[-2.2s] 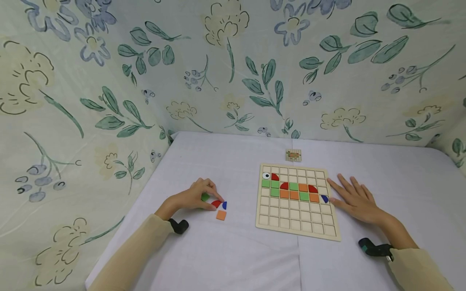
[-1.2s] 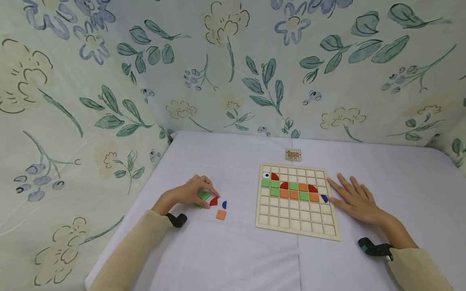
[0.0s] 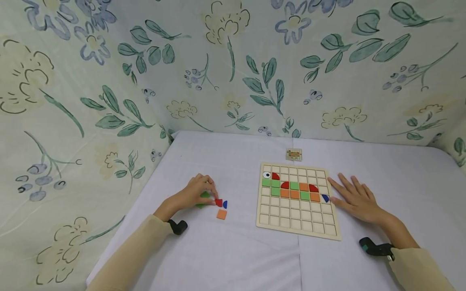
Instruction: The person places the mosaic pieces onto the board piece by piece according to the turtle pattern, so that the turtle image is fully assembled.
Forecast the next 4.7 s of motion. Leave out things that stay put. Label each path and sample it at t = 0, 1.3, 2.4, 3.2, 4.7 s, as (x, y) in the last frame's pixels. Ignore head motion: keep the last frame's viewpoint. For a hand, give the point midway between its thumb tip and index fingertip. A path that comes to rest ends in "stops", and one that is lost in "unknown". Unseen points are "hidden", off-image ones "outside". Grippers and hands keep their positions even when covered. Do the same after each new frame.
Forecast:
red quarter-circle tile: (219, 203) (222, 205) (225, 200) (264, 194) (276, 201)
left hand: (219, 203) (226, 207) (230, 202) (268, 196) (282, 203)

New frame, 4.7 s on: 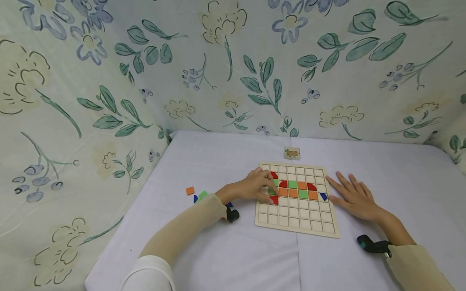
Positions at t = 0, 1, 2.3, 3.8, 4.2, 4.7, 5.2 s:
orange square tile: (190, 191) (190, 191) (190, 191) (189, 187) (204, 180) (235, 180) (265, 187)
left hand: (280, 201) (280, 200) (199, 186) (192, 189) (206, 182) (237, 182) (268, 189)

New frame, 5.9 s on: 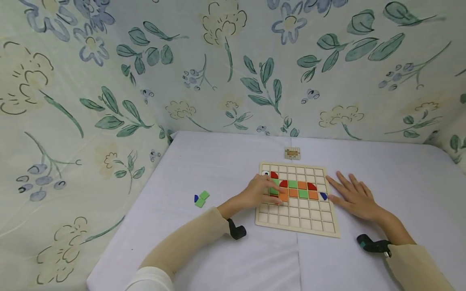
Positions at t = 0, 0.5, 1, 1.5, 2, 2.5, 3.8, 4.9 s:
left hand: (287, 199) (288, 201) (288, 201) (288, 202) (286, 199) (267, 189) (202, 204) (203, 205)

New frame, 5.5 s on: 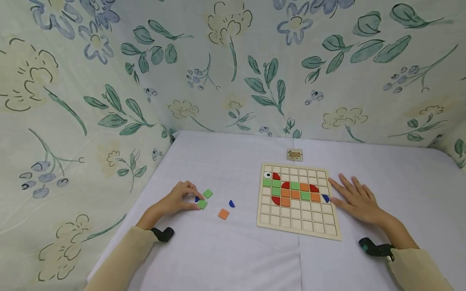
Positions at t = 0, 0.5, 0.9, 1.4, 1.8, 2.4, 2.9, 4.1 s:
green square tile: (202, 204) (208, 199) (222, 191) (254, 191) (282, 195) (298, 202) stops
left hand: (204, 205) (209, 200) (224, 194) (257, 194) (286, 197) (302, 204) stops

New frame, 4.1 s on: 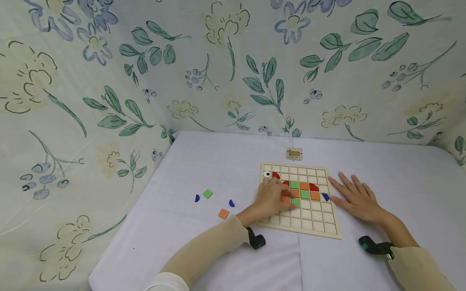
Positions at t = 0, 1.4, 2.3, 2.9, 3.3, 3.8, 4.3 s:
orange square tile: (224, 213) (224, 213) (223, 214) (223, 214) (230, 207) (261, 197) (292, 199)
left hand: (300, 203) (231, 209) (226, 216) (226, 215) (233, 209) (264, 199) (296, 201)

